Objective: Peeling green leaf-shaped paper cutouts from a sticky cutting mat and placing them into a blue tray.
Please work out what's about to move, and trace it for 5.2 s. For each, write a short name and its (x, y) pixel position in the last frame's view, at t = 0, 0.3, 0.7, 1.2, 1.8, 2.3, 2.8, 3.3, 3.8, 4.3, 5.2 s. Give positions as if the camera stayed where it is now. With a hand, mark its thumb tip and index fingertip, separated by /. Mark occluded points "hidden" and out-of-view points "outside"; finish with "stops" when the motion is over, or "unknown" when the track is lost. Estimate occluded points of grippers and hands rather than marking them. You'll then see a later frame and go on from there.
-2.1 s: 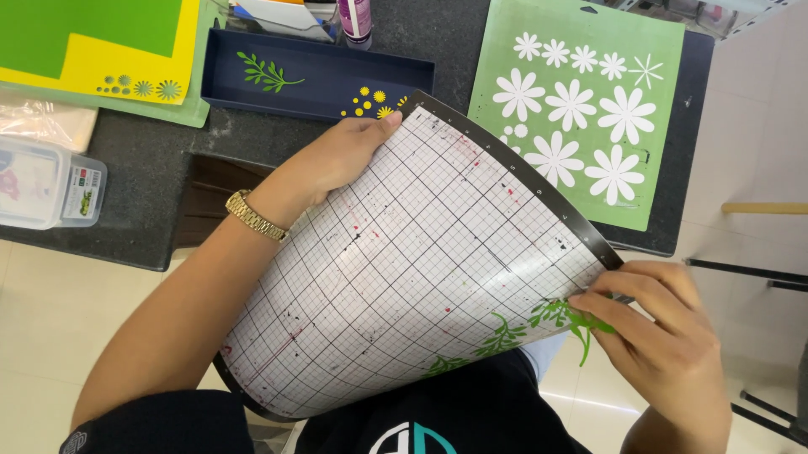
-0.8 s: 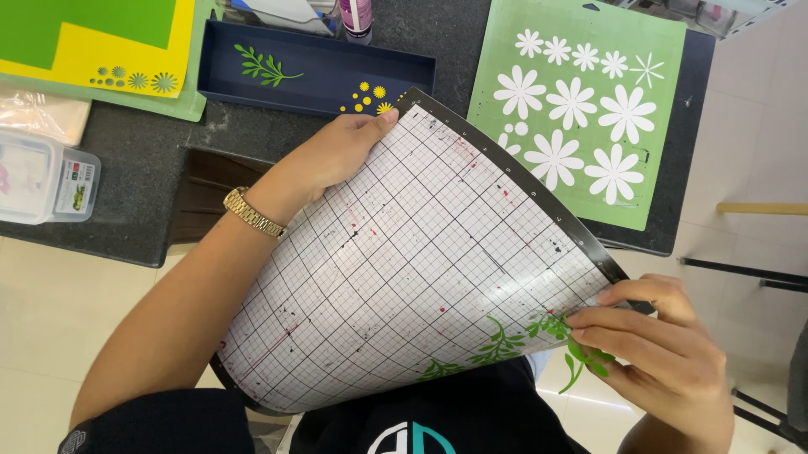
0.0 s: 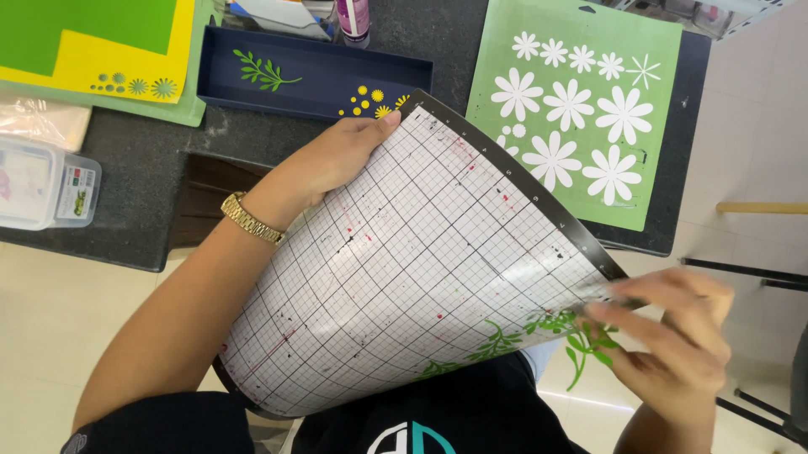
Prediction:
white gridded cutting mat with black border: (410, 265) (405, 263) (406, 275) (457, 242) (422, 200) (428, 178) (536, 245) (289, 168) (371, 276) (406, 296) (409, 313)
green paper leaf sprig cutout: (578, 338) (563, 317) (552, 346) (551, 341) (505, 312) (615, 112) (718, 210) (551, 325) (527, 343) stops
green paper leaf sprig cutout: (496, 342) (492, 332) (486, 350) (482, 340) (465, 309) (582, 182) (695, 236) (465, 336) (464, 337) (466, 340) (464, 346)
left hand: (397, 111)/(415, 152) (387, 110)/(403, 147) (372, 142)/(446, 107) (531, 309)/(583, 214) (545, 260)/(513, 225) outside/(374, 43) (518, 161)/(482, 176) (606, 239)/(521, 187) (572, 220)/(490, 192) (536, 204)/(479, 219) (525, 210)/(475, 225)
right hand: (575, 321)/(593, 310) (568, 310)/(664, 246) (561, 324)/(606, 273) (576, 338)/(634, 291) (550, 330)/(590, 284) (637, 258)/(709, 238) (738, 277)/(785, 281) (597, 271)/(576, 276) (519, 306)/(540, 312) (522, 303)/(530, 306) (526, 313)/(531, 308)

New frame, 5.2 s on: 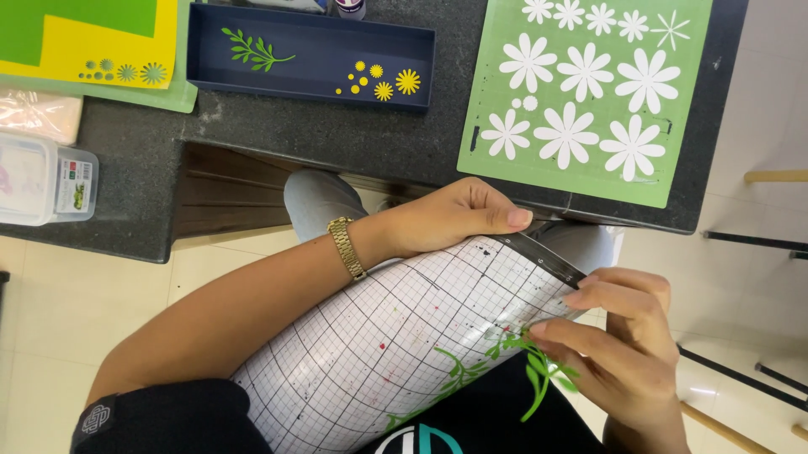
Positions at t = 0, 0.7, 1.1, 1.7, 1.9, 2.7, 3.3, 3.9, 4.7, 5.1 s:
green paper leaf sprig cutout: (539, 368) (541, 369) (547, 385) (543, 398) (540, 397) (534, 394) (528, 386) (524, 386) (514, 386) (526, 398)
left hand: (530, 217)/(472, 233) (536, 223)/(482, 243) (535, 228)/(493, 256) (537, 234)/(485, 252) (539, 232)/(478, 247) (538, 234)/(490, 258) (535, 231)/(478, 246) stops
right hand: (532, 330)/(538, 326) (536, 323)/(530, 324) (538, 321)/(536, 334) (546, 345)/(543, 351) (547, 347)/(542, 351) (549, 347)/(543, 358) (547, 365)/(548, 372) (542, 407)/(544, 388) (520, 348)/(526, 338) (516, 348)/(519, 347)

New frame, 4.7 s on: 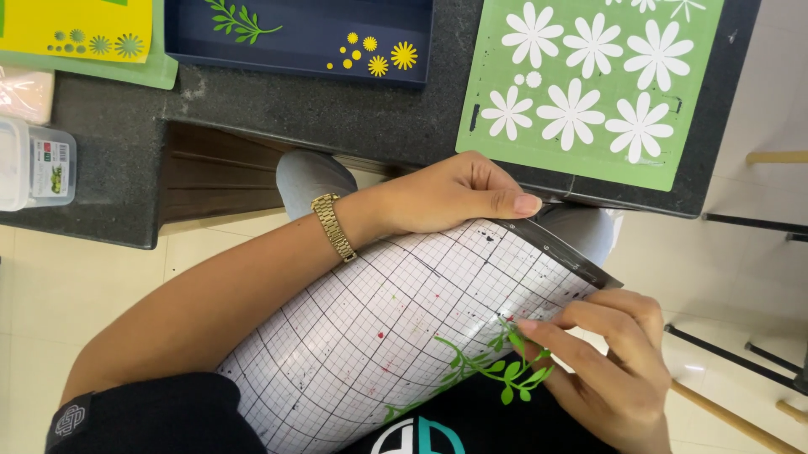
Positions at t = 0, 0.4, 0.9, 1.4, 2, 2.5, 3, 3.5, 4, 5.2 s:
white gridded cutting mat with black border: (401, 322) (401, 323) (401, 320) (379, 283) (345, 84) (516, 181) (599, 77) (580, 115) stops
green paper leaf sprig cutout: (515, 370) (526, 382) (529, 408) (638, 418) outside outside outside outside hidden outside
green paper leaf sprig cutout: (460, 362) (462, 363) (464, 358) (447, 322) (390, 81) (531, 55) outside (560, 24) stops
left hand: (538, 207)/(485, 231) (538, 209)/(482, 229) (537, 202)/(477, 222) (514, 171)/(459, 189) outside outside outside/(534, 14) (702, 102)/(699, 84) outside (746, 288)/(746, 288)
right hand: (522, 331)/(529, 321) (518, 332)/(521, 330) (520, 343)/(522, 352) (582, 366)/(582, 358) (704, 248)/(711, 216) outside outside outside outside (731, 269)/(773, 253)

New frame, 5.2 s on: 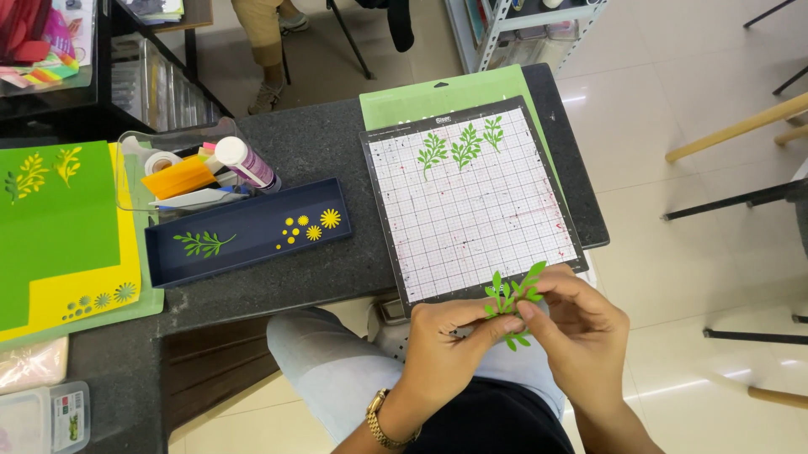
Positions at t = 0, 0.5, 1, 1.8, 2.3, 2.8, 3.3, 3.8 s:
white gridded cutting mat with black border: (471, 204) (471, 204) (471, 204) (470, 200) (467, 201) (494, 204) (372, 286) (427, 236)
green paper leaf sprig cutout: (513, 303) (488, 304) (216, 241) (232, 237) (231, 247) stops
green paper leaf sprig cutout: (432, 153) (432, 153) (432, 153) (432, 153) (429, 149) (473, 166) (457, 314) (513, 302)
left hand: (520, 319)/(523, 318) (487, 323)/(490, 312) (205, 270)/(207, 252) (220, 250)/(197, 232) (380, 275)/(372, 259) (375, 252)/(375, 234) (380, 249)/(324, 248) (374, 212)/(332, 154)
right hand: (521, 306)/(529, 290) (490, 306)/(492, 297) (494, 295)/(495, 272) (543, 260)/(559, 243) (566, 258)/(564, 255) (543, 320)/(542, 291) (591, 296)/(580, 257) (527, 333)/(517, 284)

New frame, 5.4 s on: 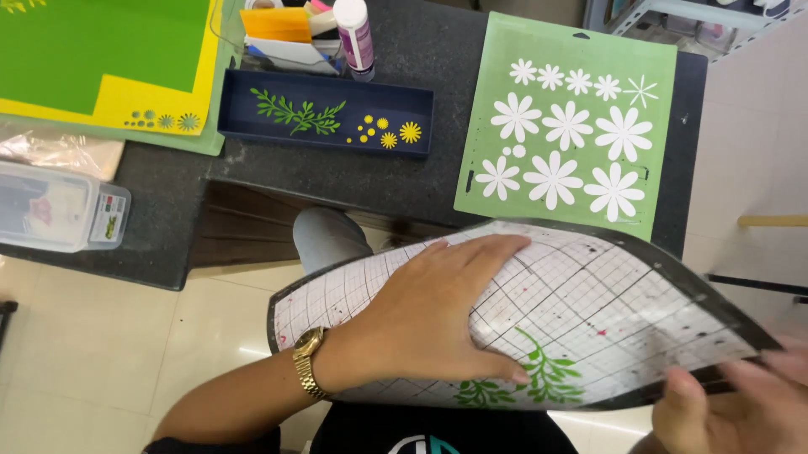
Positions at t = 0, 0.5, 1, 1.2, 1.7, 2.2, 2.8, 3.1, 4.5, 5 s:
white gridded cutting mat with black border: (518, 315) (475, 327) (464, 325) (466, 325) (459, 318) (453, 315) (448, 306) (449, 306) (444, 292) (438, 282)
green paper leaf sprig cutout: (549, 371) (539, 359) (537, 359) (538, 363) (537, 356) (538, 352) (538, 342) (541, 342) (545, 341) (549, 344)
left hand: (522, 379)/(522, 235) (512, 381)/(498, 237) (512, 369)/(491, 236) (512, 371)/(493, 238) (517, 366)/(491, 230) (520, 366)/(488, 223) (521, 360)/(484, 216) stops
right hand: (671, 363)/(704, 349) (533, 344)/(524, 329) (526, 335)/(517, 322) (534, 334)/(516, 323) (526, 339)/(526, 319) (527, 333)/(522, 313) (545, 341)/(542, 331) (538, 323)/(540, 310) (546, 325)/(544, 312) (552, 327)/(560, 329)

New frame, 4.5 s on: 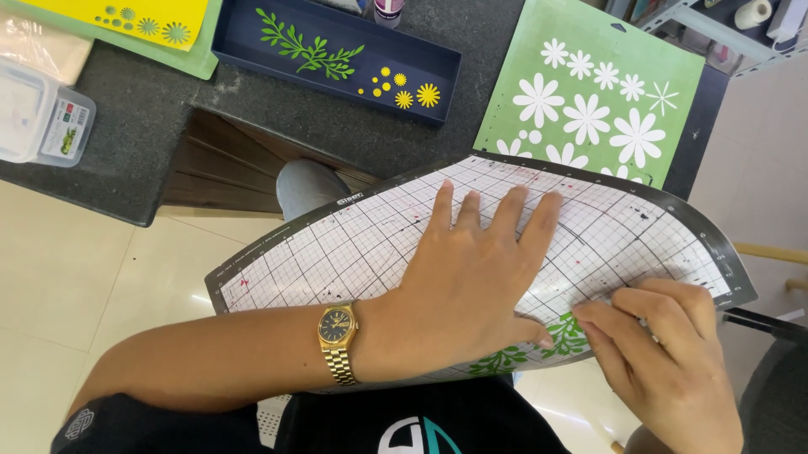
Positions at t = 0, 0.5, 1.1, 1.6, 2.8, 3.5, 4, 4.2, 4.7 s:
right hand: (583, 320)/(585, 307) (586, 323)/(595, 325) (585, 336)/(600, 336) (586, 344)/(599, 345) (584, 326)/(586, 318) (585, 325)/(592, 315) (578, 325)/(582, 315) (577, 321)/(581, 322) (575, 332)/(581, 336)

